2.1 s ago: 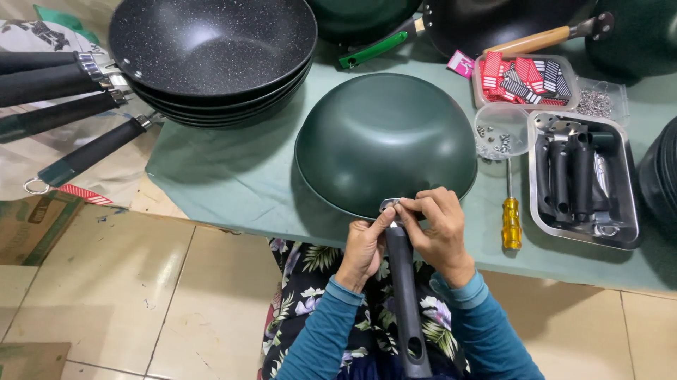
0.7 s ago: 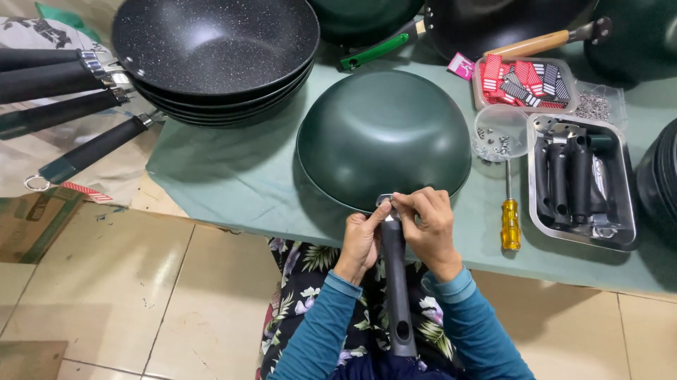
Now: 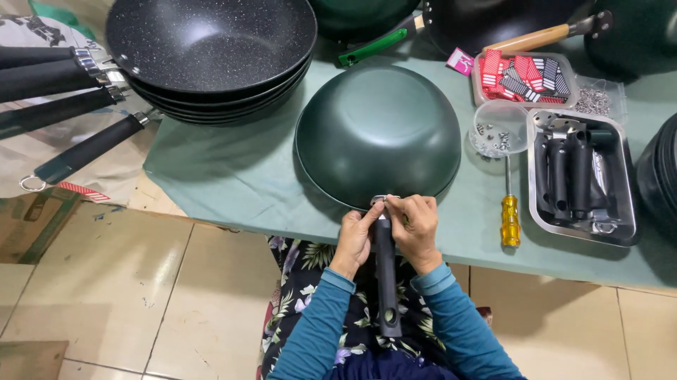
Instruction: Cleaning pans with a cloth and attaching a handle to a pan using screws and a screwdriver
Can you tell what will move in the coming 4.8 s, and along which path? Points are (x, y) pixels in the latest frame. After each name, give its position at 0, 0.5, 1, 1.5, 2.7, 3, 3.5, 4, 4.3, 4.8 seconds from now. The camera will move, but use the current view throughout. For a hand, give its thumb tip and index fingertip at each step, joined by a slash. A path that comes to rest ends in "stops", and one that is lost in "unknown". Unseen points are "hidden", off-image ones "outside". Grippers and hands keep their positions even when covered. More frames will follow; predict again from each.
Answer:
left hand: (382, 204)/(383, 201) (380, 207)/(381, 204) (379, 209)/(380, 205) (380, 208)/(379, 203) (386, 211)/(361, 180) (435, 173)/(440, 154) (475, 128)/(487, 124) (478, 123)/(481, 123) stops
right hand: (388, 201)/(389, 200) (392, 203)/(384, 200) (383, 204)/(383, 200) (387, 203)/(382, 202) (389, 206)/(385, 202) (463, 171)/(458, 165) (503, 129)/(497, 127) (491, 124)/(489, 126) (487, 125)/(484, 125) (480, 142)/(479, 142)

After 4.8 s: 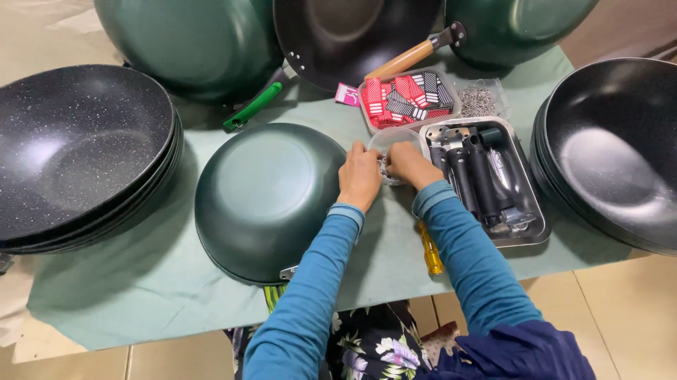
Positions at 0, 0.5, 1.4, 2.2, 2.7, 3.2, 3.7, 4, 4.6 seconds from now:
dark green pan: (271, 203) (271, 203) (271, 203) (271, 203) (270, 203) (265, 198) (265, 230) stops
black pan handle with metal bracket: (311, 357) (311, 357) (311, 357) (311, 357) (311, 357) (321, 345) outside outside outside
small silver fastener: hidden (385, 166) (307, 294) (323, 286) (323, 289) (330, 288) hidden hidden hidden
left hand: (376, 163)/(378, 160) (367, 198)/(372, 191) (295, 311)/(291, 299) (261, 305)/(262, 289) (269, 292)/(262, 284) (277, 285)/(250, 278) (279, 311)/(271, 296) (283, 315)/(277, 301) (284, 316)/(277, 301)
right hand: (389, 168)/(390, 168) (387, 168)/(389, 166) (310, 299)/(311, 280) (328, 290)/(322, 275) (327, 292)/(321, 278) (336, 293)/(328, 275) (314, 300)/(323, 299) (301, 307)/(297, 293) (309, 299)/(301, 290)

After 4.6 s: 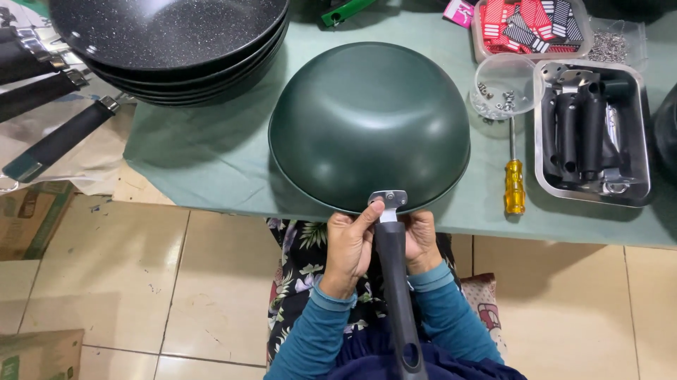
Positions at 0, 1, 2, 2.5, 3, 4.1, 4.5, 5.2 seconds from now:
dark green pan: (369, 128) (366, 130) (363, 135) stops
black pan handle with metal bracket: (398, 288) (390, 299) (388, 305) (380, 309) stops
small silver fastener: hidden hidden (414, 216) (395, 208) stops
right hand: (396, 199)/(388, 191) (441, 211)/(447, 181) (420, 224)/(420, 208) (401, 213)/(400, 206) (396, 211)/(398, 203) (395, 212)/(400, 205) (395, 212)/(400, 206) (394, 210)/(394, 205)

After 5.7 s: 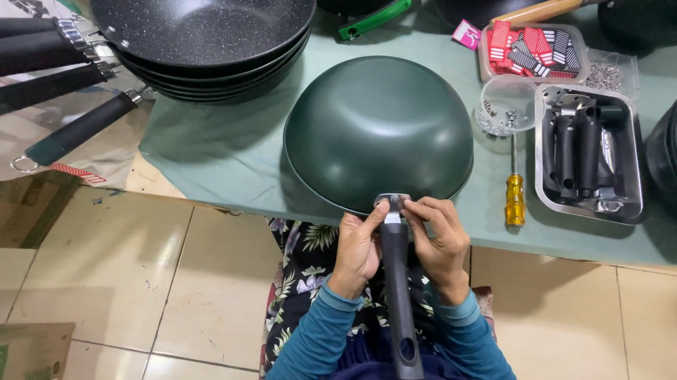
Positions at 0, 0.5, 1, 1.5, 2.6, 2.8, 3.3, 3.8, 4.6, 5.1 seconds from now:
dark green pan: (379, 135) (379, 135) (379, 136) (378, 135) (379, 135) (380, 136) (379, 136) (380, 136) (382, 132) (391, 109)
black pan handle with metal bracket: (399, 288) (398, 287) (399, 288) (397, 287) (397, 287) (397, 288) (397, 288) (398, 288) (403, 280) (404, 242)
left hand: (391, 202)/(383, 187) (387, 202)/(380, 187) (389, 205)/(382, 192) (390, 203)/(382, 189) (387, 202)/(379, 189) (387, 203)/(379, 190) (387, 204)/(379, 190) (388, 204)/(380, 190) (397, 197)/(386, 184) (401, 170)/(388, 159)
right hand: (407, 208)/(408, 202) (405, 207)/(409, 197) (399, 208)/(414, 197) (408, 207)/(409, 202) (431, 217)/(411, 210) (437, 220)/(418, 203) (434, 220)/(410, 209) (428, 215)/(414, 201) (409, 202)/(415, 200) (412, 179)/(415, 176)

